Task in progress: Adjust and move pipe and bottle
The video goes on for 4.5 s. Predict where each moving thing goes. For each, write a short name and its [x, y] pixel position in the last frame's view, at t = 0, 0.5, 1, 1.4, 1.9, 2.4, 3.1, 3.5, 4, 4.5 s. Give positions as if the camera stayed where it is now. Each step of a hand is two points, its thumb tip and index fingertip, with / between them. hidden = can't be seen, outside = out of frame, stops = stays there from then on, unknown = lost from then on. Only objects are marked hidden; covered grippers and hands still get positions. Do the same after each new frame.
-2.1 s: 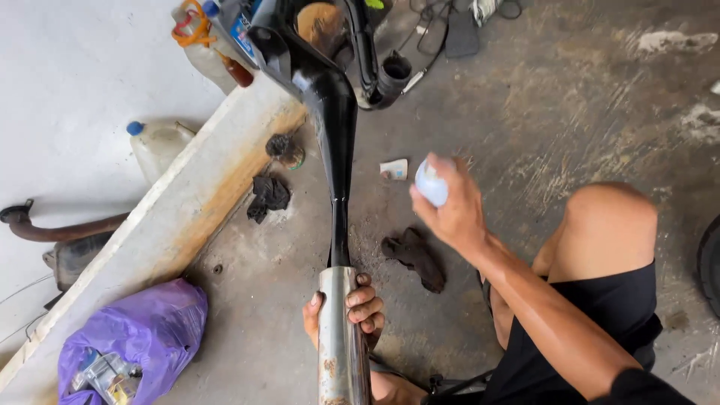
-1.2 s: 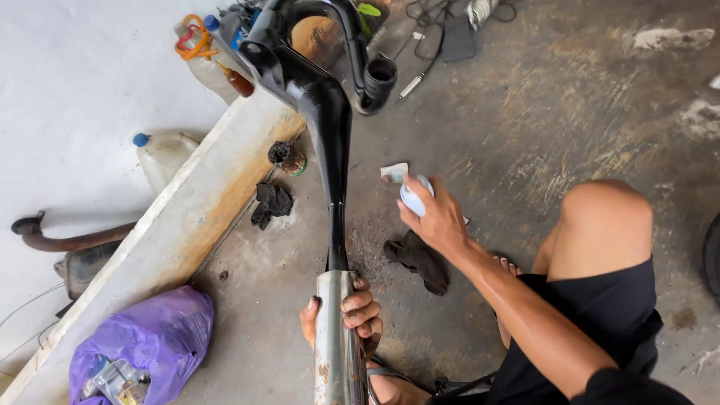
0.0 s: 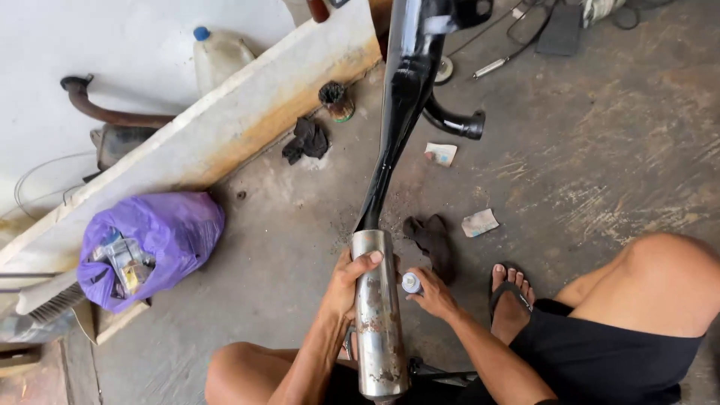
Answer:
black exhaust pipe with silver muffler: [396, 129] [371, 117] [381, 108] [386, 23] [400, 38] outside outside outside [364, 61] [351, 76]
white spray paint can: [413, 283] [425, 297] [421, 305] stops
left hand: [381, 259]/[376, 259] [378, 256]/[369, 254] [392, 253]/[379, 246] [389, 202]/[373, 188] [422, 228]/[376, 207] [424, 222]/[379, 210] [410, 215]/[379, 198] [415, 244]/[404, 224] [427, 250]/[415, 233] [408, 252]/[391, 231]
right hand: [405, 299]/[408, 273] [420, 317]/[416, 283] [378, 228]/[368, 215] [344, 192]/[355, 184] [359, 203]/[389, 170] [348, 200]/[358, 191] [356, 192]/[379, 168] [378, 206]/[379, 199] [383, 217]/[394, 195] [368, 230]/[383, 210]

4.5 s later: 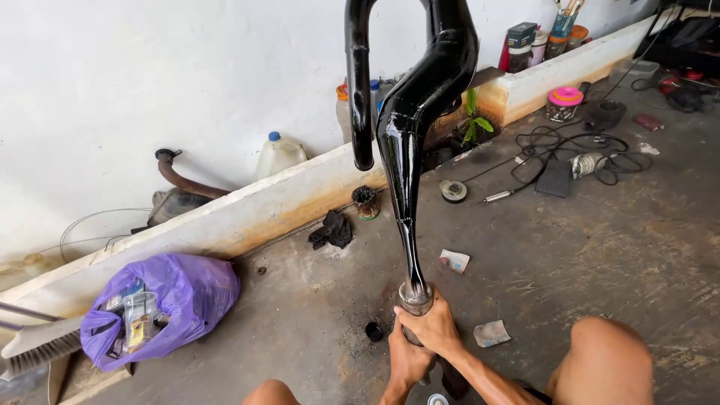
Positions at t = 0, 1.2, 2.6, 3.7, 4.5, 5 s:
black exhaust pipe with silver muffler: [403, 182] [385, 203] [380, 193] [352, 190] [343, 218] [346, 219]
white spray paint can: [438, 401] [438, 401] [438, 401] [436, 370] [585, 106] [595, 58]
left hand: [433, 335]/[418, 313] [430, 332]/[415, 315] [404, 315]/[381, 307] [375, 311]/[354, 303] [359, 333]/[336, 331] [362, 336]/[340, 329]
right hand: [397, 309]/[413, 293] [391, 319]/[407, 293] [368, 327]/[385, 284] [438, 374]/[438, 348] [549, 120]/[579, 50] unknown

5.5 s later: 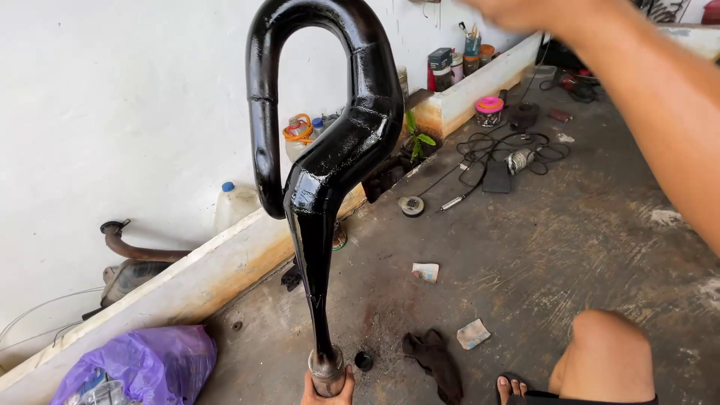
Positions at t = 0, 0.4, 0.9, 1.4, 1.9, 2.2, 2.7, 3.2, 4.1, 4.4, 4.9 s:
black exhaust pipe with silver muffler: [314, 254] [326, 256] [333, 243] [331, 238] [335, 222] [339, 216] [339, 201] [342, 197] [351, 195] [347, 193] [343, 192]
white spray paint can: [482, 50] [481, 21] [518, 53] [503, 74] [457, 132] [439, 144] [419, 224] [398, 335] [403, 320] [403, 290] [402, 263]
left hand: [351, 367]/[325, 365] [355, 368]/[327, 365] [360, 364]/[333, 361] [363, 359]/[340, 355] [367, 351]/[345, 347] [369, 344]/[345, 336] [374, 329]/[348, 325] [370, 322]/[342, 316] stops
right hand: [454, 45]/[464, 4] [462, 31]/[466, 21] [482, 87]/[484, 48] [478, 82]/[490, 70] [446, 146]/[444, 108] [419, 155]/[433, 117] [407, 236]/[400, 203] [400, 342]/[366, 339] [401, 335]/[372, 325] [395, 304]/[371, 290] [391, 279]/[370, 264]

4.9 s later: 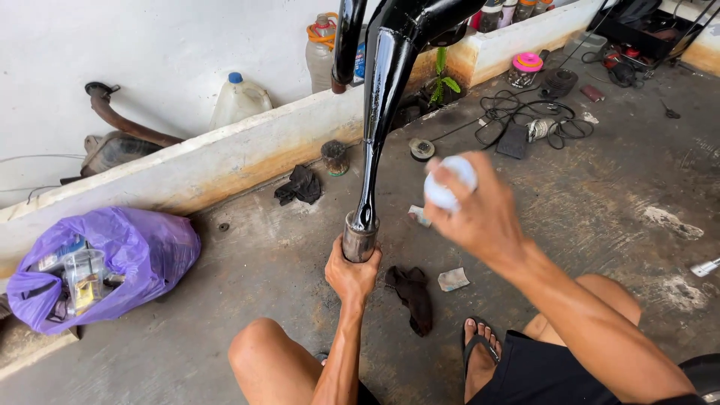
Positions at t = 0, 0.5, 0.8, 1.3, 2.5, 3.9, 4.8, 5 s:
black exhaust pipe with silver muffler: [379, 104] [374, 107] [368, 111] [353, 99] [347, 94] [414, 71] [450, 88] [425, 94]
white spray paint can: [450, 185] [444, 203] [457, 227] [456, 209] [400, 316] stops
left hand: [379, 249]/[350, 237] [380, 251]/[352, 241] [382, 255]/[364, 250] [381, 251]/[366, 251] [385, 253]/[371, 258] [402, 245]/[394, 223] [437, 257]/[426, 233] [433, 263]/[423, 247]
right hand: [431, 200]/[424, 175] [434, 211]/[433, 195] [436, 237]/[443, 215] [441, 213]/[464, 183] [397, 331]/[390, 310] [379, 233]/[393, 208] [399, 219]/[411, 218] [399, 222]/[408, 221]

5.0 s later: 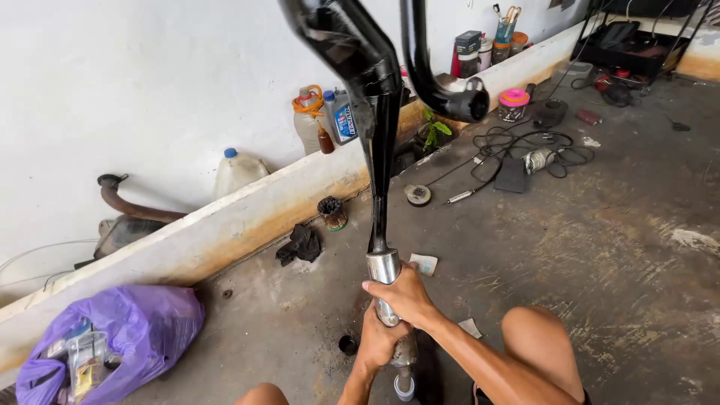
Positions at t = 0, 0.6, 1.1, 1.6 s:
black exhaust pipe with silver muffler: [379, 155] [353, 178] [365, 175] [374, 175]
right hand: [366, 286]/[378, 282] [355, 299]/[369, 291] [360, 297]/[368, 300] [361, 298]/[367, 299]

